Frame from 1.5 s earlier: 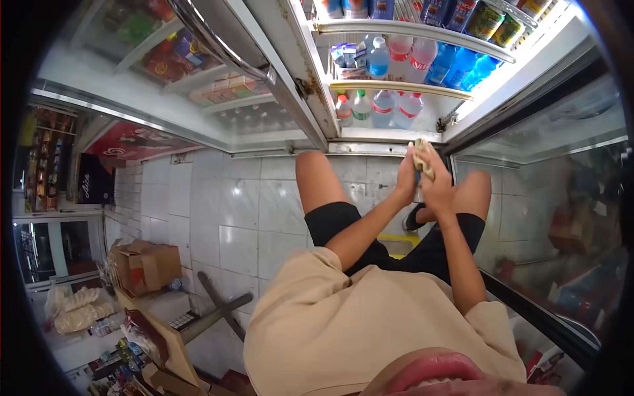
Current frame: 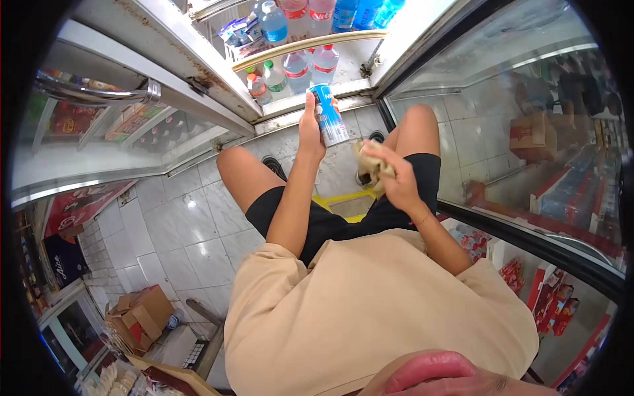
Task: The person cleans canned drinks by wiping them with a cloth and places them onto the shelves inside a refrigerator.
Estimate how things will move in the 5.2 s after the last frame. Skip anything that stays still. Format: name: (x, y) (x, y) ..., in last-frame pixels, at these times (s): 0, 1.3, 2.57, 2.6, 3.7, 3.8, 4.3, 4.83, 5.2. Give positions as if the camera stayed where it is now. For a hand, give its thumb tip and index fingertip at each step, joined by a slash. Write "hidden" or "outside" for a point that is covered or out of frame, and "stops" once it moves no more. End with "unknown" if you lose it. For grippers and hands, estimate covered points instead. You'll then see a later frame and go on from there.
beige cloth: (373, 163) (381, 118) (355, 121) (355, 124) (349, 124) (349, 127) (348, 129) (361, 114) (357, 156)
light blue Nescafe can: (328, 115) (340, 126) (334, 128) (333, 130) (336, 132) (336, 122) (341, 127) (345, 133) (336, 124)
left hand: (306, 93)/(328, 96) (325, 99)/(344, 100) (323, 104)/(343, 104) (322, 105)/(342, 105) (323, 106)/(345, 105) (323, 108)/(347, 108) (327, 110)/(346, 111) (327, 103)/(347, 105) (315, 102)/(335, 104)
right hand: (379, 173)/(363, 150) (379, 141)/(370, 112) (360, 135)/(347, 112) (358, 139)/(345, 115) (360, 154)/(343, 111) (366, 154)/(340, 120) (346, 139)/(341, 115) (363, 133)/(360, 110) (364, 163)/(356, 141)

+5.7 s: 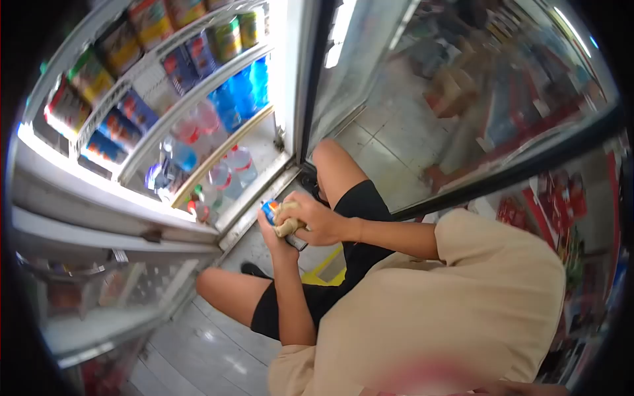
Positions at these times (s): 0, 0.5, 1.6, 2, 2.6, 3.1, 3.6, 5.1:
beige cloth: (287, 220) (297, 238) (278, 229) (313, 197) (302, 231) (304, 237) (301, 223) (313, 223)
light blue Nescafe can: (281, 223) (274, 225) (266, 214) (259, 217) (254, 214) (271, 212) (281, 207) (280, 212)
left hand: (257, 210)/(281, 200) (252, 217)/(266, 213) (238, 212)/(263, 201) (236, 204)/(253, 204) (229, 210)/(247, 197) (243, 208)/(263, 197) (263, 203)/(278, 200) (254, 203)/(269, 195)
right hand: (296, 226)/(282, 222) (305, 244)/(293, 236) (286, 225)/(266, 222) (318, 187)/(303, 184) (301, 235)/(291, 229) (306, 243)/(297, 238) (304, 226)/(297, 219) (319, 233)/(301, 220)

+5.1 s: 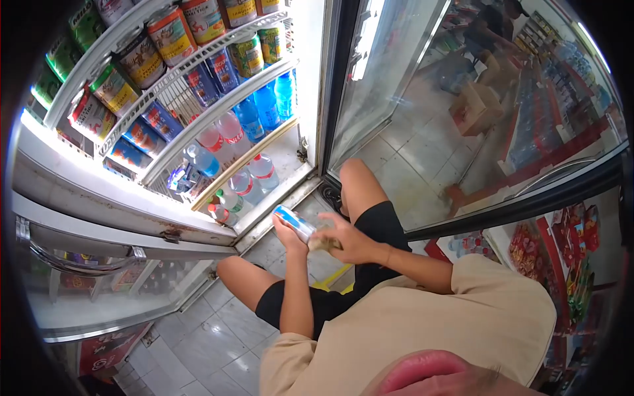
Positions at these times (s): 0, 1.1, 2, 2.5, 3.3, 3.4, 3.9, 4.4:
beige cloth: (324, 241) (311, 234) (297, 210) (313, 207) (315, 234) (322, 231) (319, 239) (310, 243)
light blue Nescafe can: (295, 225) (287, 224) (299, 225) (298, 224) (294, 223) (290, 222) (274, 227) (278, 229)
left hand: (271, 214)/(286, 207) (266, 215)/(277, 208) (278, 209)/(289, 202) (285, 209)/(292, 207) (278, 209)/(289, 206) (275, 211)/(285, 209) (251, 223)/(264, 216) (255, 223)/(267, 220)
right hand: (329, 250)/(313, 236) (315, 239)/(304, 231) (297, 216)/(285, 202) (312, 217)/(304, 202) (322, 239)/(306, 230) (326, 236)/(311, 229) (320, 246)/(314, 235) (312, 249)/(304, 242)

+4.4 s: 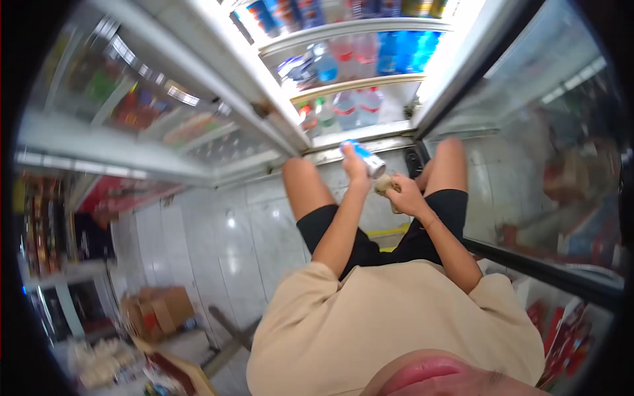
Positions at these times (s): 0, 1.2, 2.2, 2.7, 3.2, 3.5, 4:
beige cloth: (387, 187) (368, 27) (357, 2) (335, 5) (338, 14) (341, 14) (330, 23)
light blue Nescafe can: (364, 158) (349, 15) outside outside stops
dark blue coffee can: (310, 12) (310, 12) (310, 12) (305, 2) (296, 5) (299, 6) (289, 10)
left hand: (346, 142)/(358, 146) (353, 24)/(343, 1) outside outside (320, 6)/outside (321, 7)/outside (318, 4)/(310, 5)
right hand: (386, 194)/(382, 183) (353, 28)/(363, 7) (341, 4)/(356, 1) (326, 13)/outside (333, 24)/outside (331, 21)/outside (324, 37)/outside

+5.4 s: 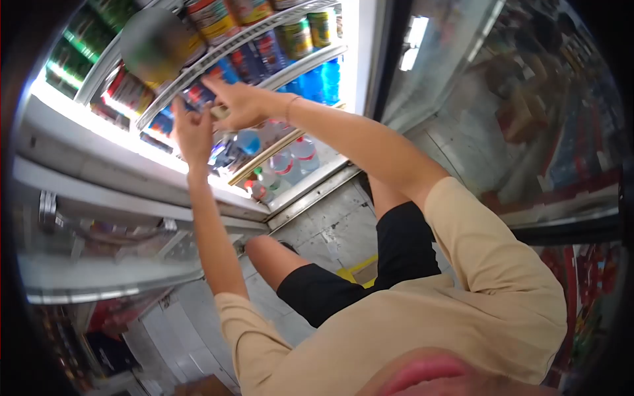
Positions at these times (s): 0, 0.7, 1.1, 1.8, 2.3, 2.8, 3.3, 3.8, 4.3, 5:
beige cloth: (219, 112) (218, 115) (223, 120) (285, 170) (337, 191) (332, 242) (314, 223) (302, 214) (334, 203) (332, 202)
dark blue coffee can: (198, 97) (197, 95) (194, 101) (248, 171) (311, 221) (297, 216) (305, 211) (311, 215) (317, 219) (325, 220)
left hand: (209, 106)/(180, 94) (202, 99)/(181, 92) (202, 108)/(188, 104) (258, 178)/(230, 182) (287, 208)/(307, 203) (274, 208)/(288, 202) (282, 210)/(300, 199) (294, 213)/(311, 202) (289, 209)/(313, 199) (300, 202)/(324, 200)
right hand: (217, 129)/(206, 80) (220, 135)/(216, 87) (219, 136)/(211, 86) (266, 190)/(255, 156) (325, 170)/(325, 172) (328, 247)/(320, 227) (317, 241)/(306, 233) (311, 225)/(296, 216) (335, 213)/(322, 197) (335, 209)/(324, 193)

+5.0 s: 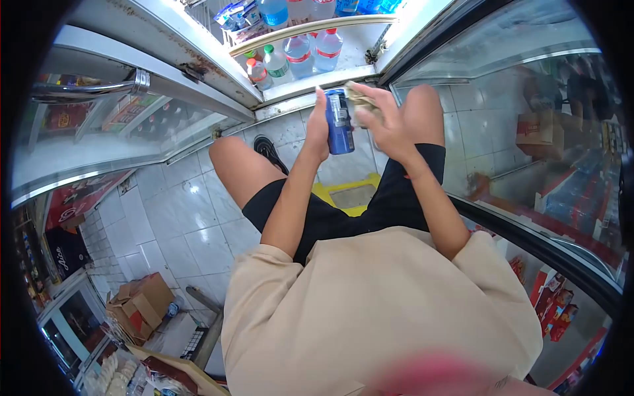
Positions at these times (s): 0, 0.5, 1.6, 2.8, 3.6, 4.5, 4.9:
beige cloth: (363, 103) (363, 131) (352, 160) (362, 153) (377, 102) (367, 138) (365, 113)
dark blue coffee can: (339, 122) (321, 112) (313, 109) (344, 117) (358, 116) (342, 114) (346, 113)
left hand: (318, 92)/(345, 99) (295, 87)/(319, 94) (280, 87)/(310, 86) (330, 89)/(353, 99) (342, 79)/(371, 88) (334, 85)/(346, 94) (332, 86)/(354, 89)
right hand: (363, 113)/(357, 89) (359, 148)/(349, 121) (346, 171)/(336, 150) (365, 162)/(355, 147) (380, 116)/(377, 90) (363, 150)/(359, 122) (362, 129)/(356, 109)

